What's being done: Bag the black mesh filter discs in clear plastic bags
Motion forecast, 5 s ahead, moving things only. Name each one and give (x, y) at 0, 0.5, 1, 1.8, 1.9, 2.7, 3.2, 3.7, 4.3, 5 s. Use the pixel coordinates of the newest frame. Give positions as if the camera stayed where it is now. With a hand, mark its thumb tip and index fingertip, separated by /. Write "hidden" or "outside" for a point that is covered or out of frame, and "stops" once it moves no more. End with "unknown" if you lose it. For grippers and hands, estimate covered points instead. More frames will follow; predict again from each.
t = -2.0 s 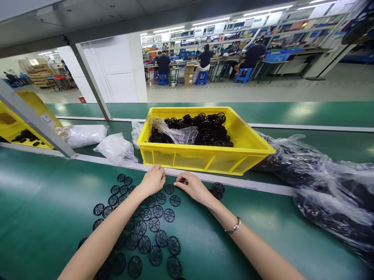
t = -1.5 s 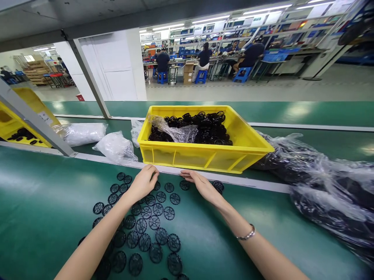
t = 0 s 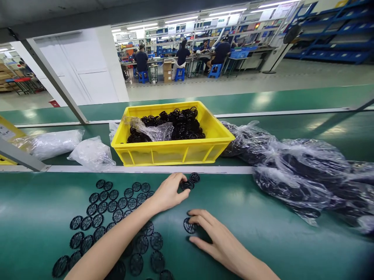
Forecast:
black mesh filter disc: (186, 185) (173, 213) (171, 218) (171, 218) (171, 218) (171, 218) (171, 218) hidden hidden hidden
black mesh filter disc: (195, 178) (195, 178) (195, 178) (196, 177) (194, 175) (196, 171) (192, 198) hidden hidden hidden
left hand: (188, 190)/(189, 183) (176, 207)/(175, 212) (174, 193)/(176, 193) (168, 183)/(166, 183) (165, 181)/(165, 182) (178, 203)/(184, 193) (175, 240)/(177, 219) outside (177, 134)/(180, 134) (183, 139)/(182, 133)
right hand: (192, 234)/(189, 227) (199, 214)/(196, 218) (198, 193)/(194, 189) (197, 180)/(193, 174) (196, 181)/(194, 178) (197, 175)/(194, 166) (192, 203)/(191, 195) (154, 222)/(150, 204) (205, 180)/(200, 179) (206, 192)/(202, 196)

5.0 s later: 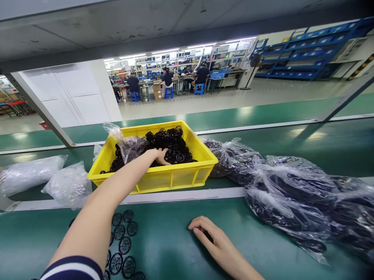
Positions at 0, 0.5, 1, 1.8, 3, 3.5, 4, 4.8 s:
handful of black filter discs: hidden hidden (164, 160) (194, 159) (224, 209) (220, 211) stops
black mesh filter disc: hidden hidden hidden hidden (230, 250) (197, 274) (181, 274) (181, 274)
black mesh filter disc: hidden hidden hidden hidden hidden (182, 217) (169, 252) (171, 252)
black mesh filter disc: hidden hidden hidden hidden hidden (229, 259) (229, 259) (216, 275)
right hand: (194, 227)/(191, 232) (193, 227)/(190, 233) (193, 226)/(190, 234) (199, 178)/(208, 153) (236, 226)/(234, 225) (198, 259)/(200, 266) (194, 260)/(197, 271) outside/(214, 274)

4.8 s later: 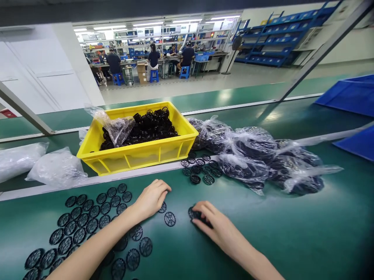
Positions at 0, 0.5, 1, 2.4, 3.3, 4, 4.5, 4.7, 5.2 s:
black mesh filter disc: (195, 213) (185, 220) (185, 220) (168, 231) (161, 240) stops
black mesh filter disc: (195, 179) (194, 179) (184, 204) hidden hidden hidden hidden hidden hidden
black mesh filter disc: hidden hidden hidden (187, 171) (169, 198) (143, 203) hidden hidden hidden
black mesh filter disc: hidden hidden hidden hidden hidden hidden hidden (196, 169) (169, 193)
left hand: (166, 191)/(172, 193) (159, 191)/(164, 192) (167, 202)/(173, 196) (165, 254)/(174, 235) (155, 227)/(161, 217) (144, 215)/(149, 200) (150, 220)/(158, 200) (149, 224)/(156, 207) (147, 214)/(152, 201)
right hand: (195, 218)/(193, 214) (196, 186)/(196, 190) (187, 194)/(190, 198) (193, 173)/(191, 173) (168, 196)/(168, 194) (170, 177)/(169, 174) (187, 170)/(185, 169) (201, 168)/(200, 166) (170, 189)/(172, 193)

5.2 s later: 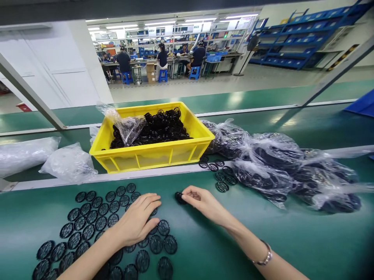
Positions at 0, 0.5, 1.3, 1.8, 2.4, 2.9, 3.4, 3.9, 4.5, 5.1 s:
black mesh filter disc: (222, 187) (222, 187) (223, 186) (191, 208) hidden hidden hidden hidden hidden hidden
black mesh filter disc: hidden hidden hidden hidden (224, 175) (191, 211) (182, 217) stops
black mesh filter disc: hidden hidden hidden hidden hidden (236, 181) (244, 190) (198, 230) (197, 248) (197, 248)
black mesh filter disc: hidden hidden hidden hidden hidden hidden hidden hidden (223, 179) (194, 230)
left hand: (158, 218)/(163, 205) (168, 208)/(170, 194) (173, 231)/(180, 218) (170, 223)/(177, 206) (167, 242)/(181, 225) (167, 241)/(179, 225) (168, 243)/(183, 225) stops
right hand: (182, 194)/(183, 198) (181, 191)/(182, 196) (228, 186)/(226, 185) (193, 202)/(190, 204) (225, 176)/(223, 175) (187, 205)/(185, 207) (232, 185)/(233, 181) (194, 220)/(194, 222) (220, 178)/(217, 176) (208, 189)/(202, 188)

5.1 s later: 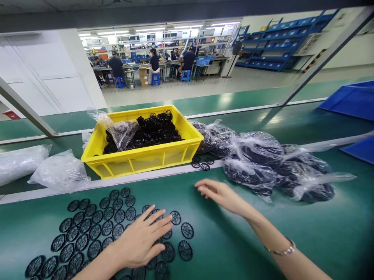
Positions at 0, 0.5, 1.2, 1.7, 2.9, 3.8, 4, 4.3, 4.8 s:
black mesh filter disc: (205, 166) (202, 171) (176, 207) stops
black mesh filter disc: hidden (196, 164) (196, 164) (191, 168) (202, 164) (170, 193) (156, 186) (147, 190) (147, 190)
left hand: (163, 248)/(176, 226) (163, 247)/(175, 226) (164, 252)/(173, 227) (158, 230)/(164, 213) (157, 223)/(162, 211) (180, 205)/(176, 189) (166, 196)/(158, 184) (153, 188)/(150, 182) (147, 199)/(153, 192)
right hand: (200, 189)/(195, 188) (200, 174)/(198, 169) (198, 167)/(197, 164) (194, 172)/(191, 165) (197, 164)/(200, 165) (183, 193)/(180, 187) (206, 165)/(206, 160) (205, 161)/(203, 161) (172, 182)/(166, 181)

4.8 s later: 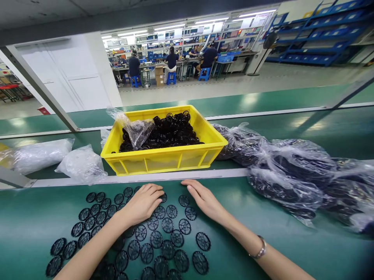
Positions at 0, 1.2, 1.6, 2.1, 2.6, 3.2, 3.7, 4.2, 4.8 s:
handful of black filter discs: hidden hidden (165, 144) (182, 119) (253, 185) (239, 187) stops
right hand: (188, 186)/(181, 184) (159, 211)/(153, 201) (159, 210)/(153, 202) (211, 190)/(200, 183) (249, 181)/(239, 178) (240, 206)/(237, 199) (235, 228)/(223, 216) (249, 242)/(233, 227) (218, 200)/(215, 197)

